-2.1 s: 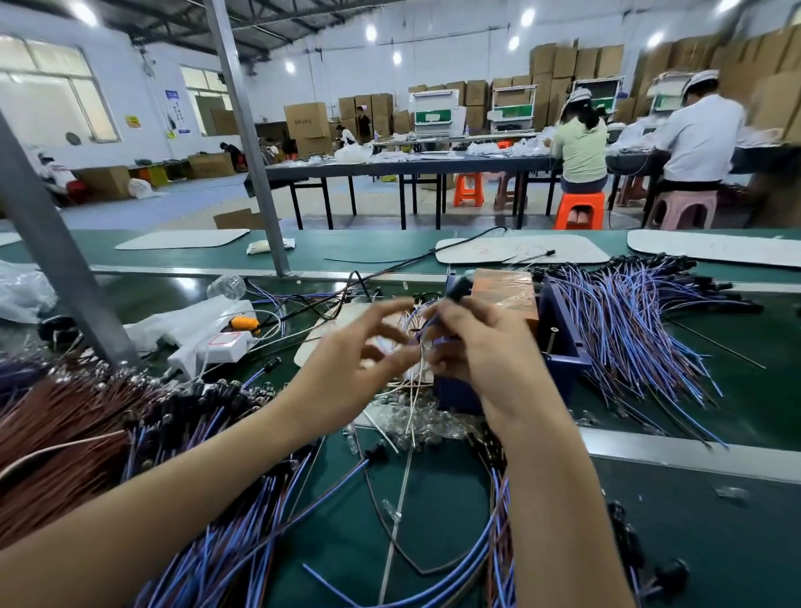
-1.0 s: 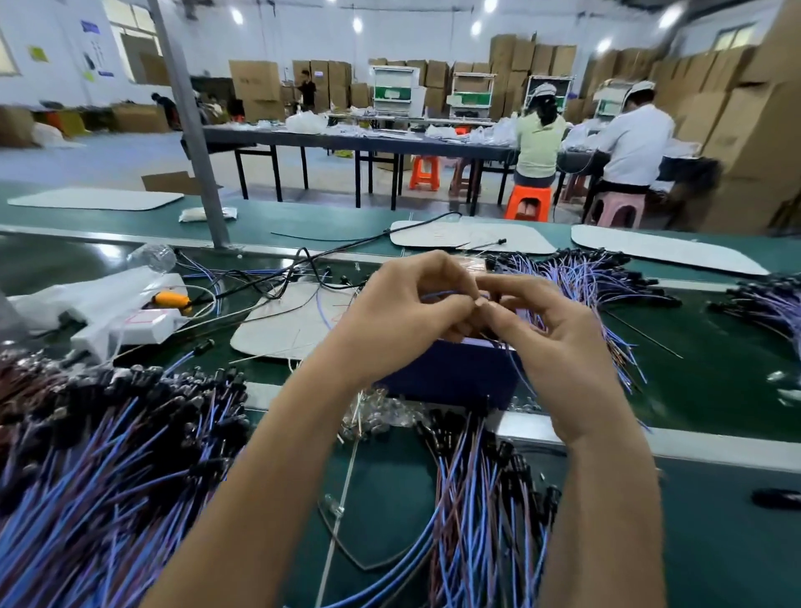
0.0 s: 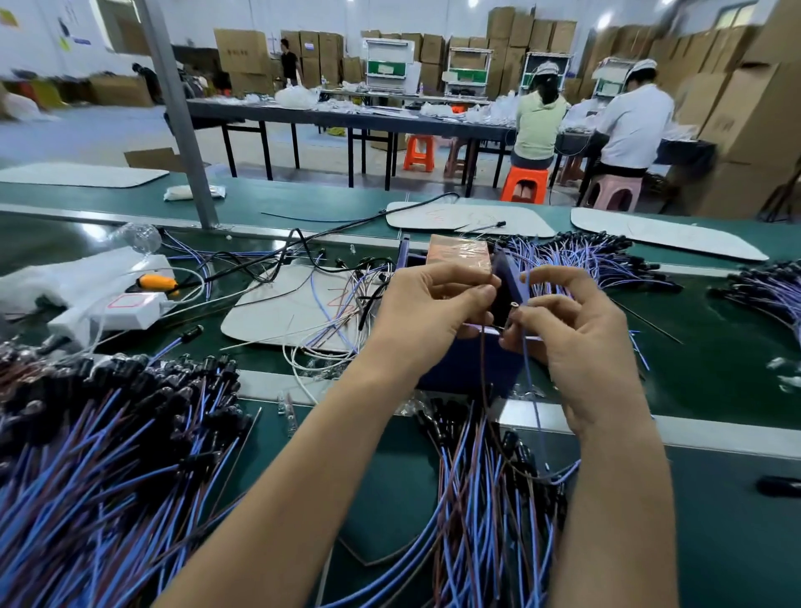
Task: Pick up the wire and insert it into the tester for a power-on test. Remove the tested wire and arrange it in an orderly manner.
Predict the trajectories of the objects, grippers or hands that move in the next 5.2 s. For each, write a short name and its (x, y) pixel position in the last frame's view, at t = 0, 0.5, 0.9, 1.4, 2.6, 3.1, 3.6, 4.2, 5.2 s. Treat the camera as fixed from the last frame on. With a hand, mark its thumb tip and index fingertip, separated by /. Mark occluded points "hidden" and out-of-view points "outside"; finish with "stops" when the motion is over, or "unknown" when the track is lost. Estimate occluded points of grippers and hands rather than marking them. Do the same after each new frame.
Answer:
blue and brown wire with black bulb socket: (531, 407) (494, 462) (495, 465) (495, 468) (542, 387) hidden hidden hidden hidden
blue and brown wire with black bulb socket: (203, 529) (203, 529) (203, 529) (203, 529) (203, 529) (203, 529) (283, 471) (363, 414) (446, 444)
left hand: (491, 295)/(501, 288) (424, 338)/(427, 354) (423, 346)/(427, 362) (424, 350)/(428, 364) (457, 209)/(466, 233) unknown
right hand: (511, 312)/(517, 284) (556, 312)/(521, 341) (527, 344)/(498, 363) (510, 353)/(482, 382) outside/(751, 263) unknown

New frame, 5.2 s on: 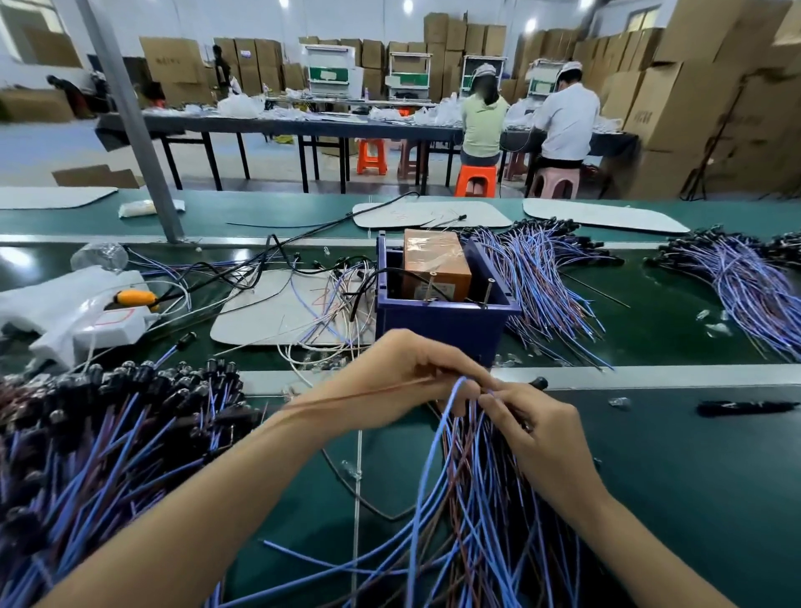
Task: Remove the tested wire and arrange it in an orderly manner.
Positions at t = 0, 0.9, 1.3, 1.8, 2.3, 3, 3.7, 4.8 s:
blue and brown wire with black bulb socket: (448, 404) (455, 424) (462, 399) (494, 409) (453, 422) (440, 414) (441, 414) (539, 530)
left hand: (476, 388)/(494, 385) (471, 397)/(458, 430) (464, 368)/(471, 381) (421, 343)/(429, 367) (418, 341)/(429, 345) (406, 345)/(429, 342) (401, 339)/(426, 341) (424, 356)/(432, 367)
right hand: (483, 398)/(474, 401) (438, 364)/(422, 372) (448, 337)/(438, 336) (493, 318)/(509, 317) (499, 334)/(485, 322) (492, 338)/(476, 327) (500, 343)/(481, 332) (518, 423)/(515, 408)

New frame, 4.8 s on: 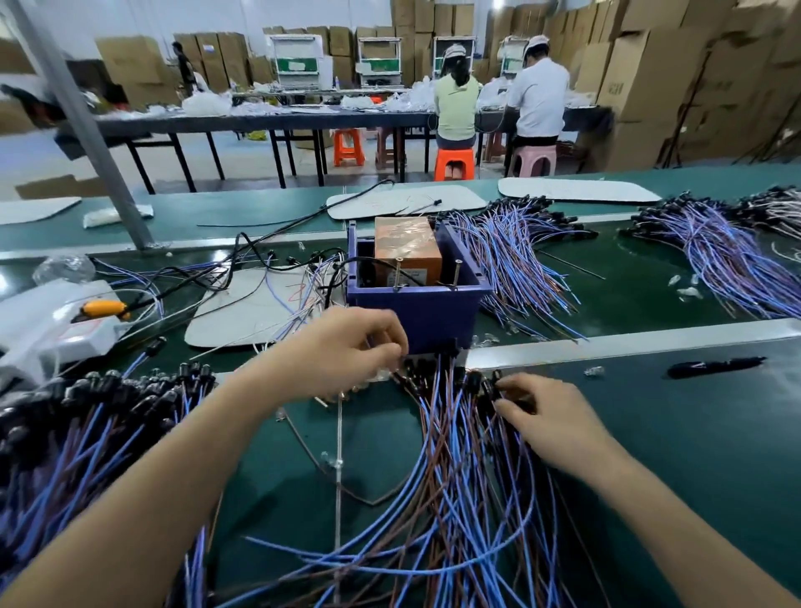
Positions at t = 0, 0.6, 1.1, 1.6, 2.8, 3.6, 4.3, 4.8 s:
blue and brown wire with black bulb socket: (519, 501) (450, 595) (450, 595) (450, 595) hidden hidden hidden hidden
blue and brown wire with black bulb socket: hidden hidden hidden (211, 389) (473, 314) (447, 350) (423, 405) (431, 368)
left hand: (394, 341)/(403, 352) (361, 583)/(387, 578) (193, 453)/(205, 421) (270, 280)/(269, 253) (444, 216)/(448, 219) (434, 295)/(437, 300) (399, 302)/(412, 311) unknown
right hand: (495, 401)/(492, 386) (393, 462)/(405, 454) (413, 466)/(403, 464) (386, 370)/(364, 381) (441, 257)/(441, 227) (456, 294)/(458, 293) (463, 295)/(461, 301) unknown

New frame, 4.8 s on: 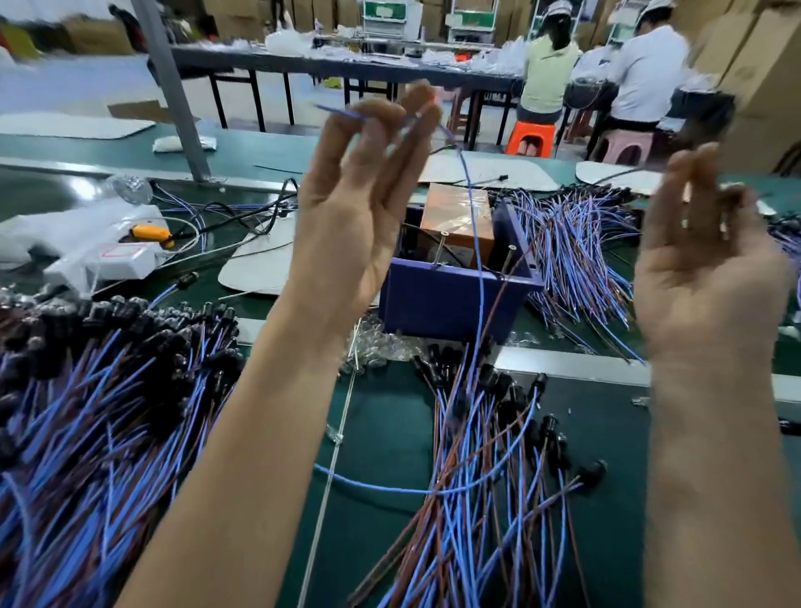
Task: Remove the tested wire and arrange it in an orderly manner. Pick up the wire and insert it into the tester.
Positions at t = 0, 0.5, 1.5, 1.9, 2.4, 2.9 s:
blue and brown wire with black bulb socket: (456, 361) (480, 311) (471, 402) (471, 404) (376, 471) (368, 555)

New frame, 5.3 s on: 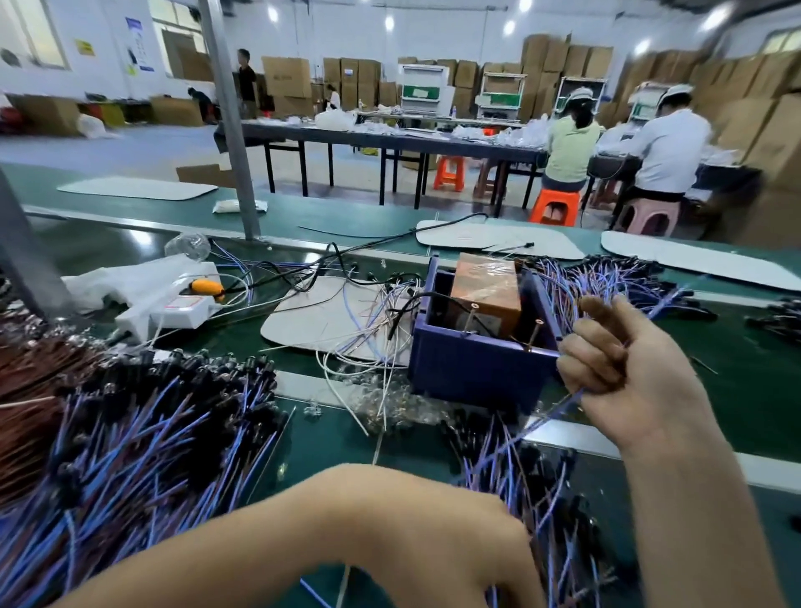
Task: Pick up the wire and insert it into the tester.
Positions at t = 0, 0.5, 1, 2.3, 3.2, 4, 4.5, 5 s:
blue and brown wire with black bulb socket: (541, 420) (474, 465) (498, 434) (541, 500) (540, 509) (542, 516) (543, 515) (549, 517)
right hand: (609, 292)/(590, 305) (440, 312)/(432, 380) (468, 325)/(474, 320) (532, 376)/(529, 383) (529, 377)/(526, 385) (525, 379)/(522, 385) (536, 373)/(534, 377) (553, 374)/(547, 365)

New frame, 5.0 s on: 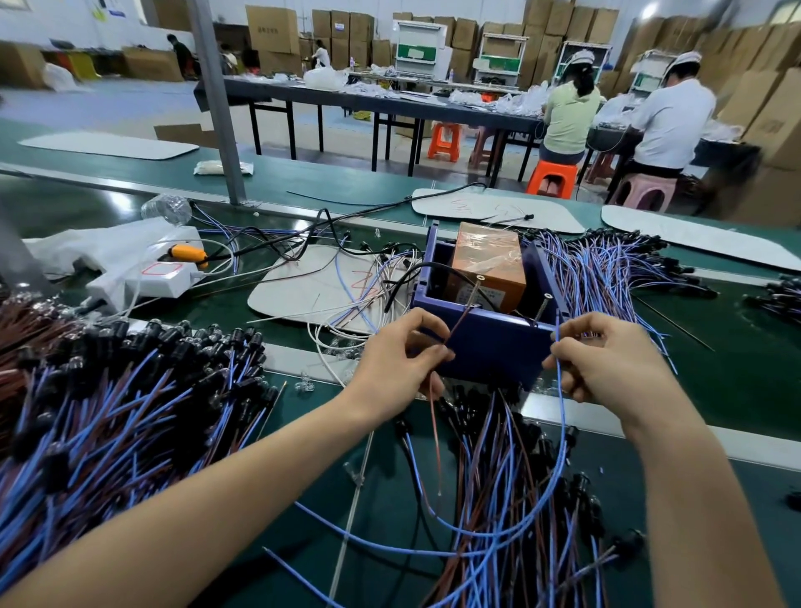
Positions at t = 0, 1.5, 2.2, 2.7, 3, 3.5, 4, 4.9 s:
blue and brown wire with black bulb socket: (548, 495) (531, 487) (533, 492) (389, 512) (390, 527) (376, 520) (405, 508) (399, 504)
left hand: (440, 346)/(446, 340) (462, 354)/(473, 313) (453, 345)/(476, 332) (403, 387)/(402, 397) (425, 427)/(419, 437) (435, 437)/(424, 449) (282, 381)/(279, 362) (327, 372)/(339, 350)
right hand: (559, 351)/(554, 342) (545, 338)/(540, 348) (533, 342)/(530, 351) (552, 291)/(512, 381) (500, 320)/(480, 392) (471, 367)/(465, 391) (494, 354)/(489, 346) (482, 331)/(471, 351)

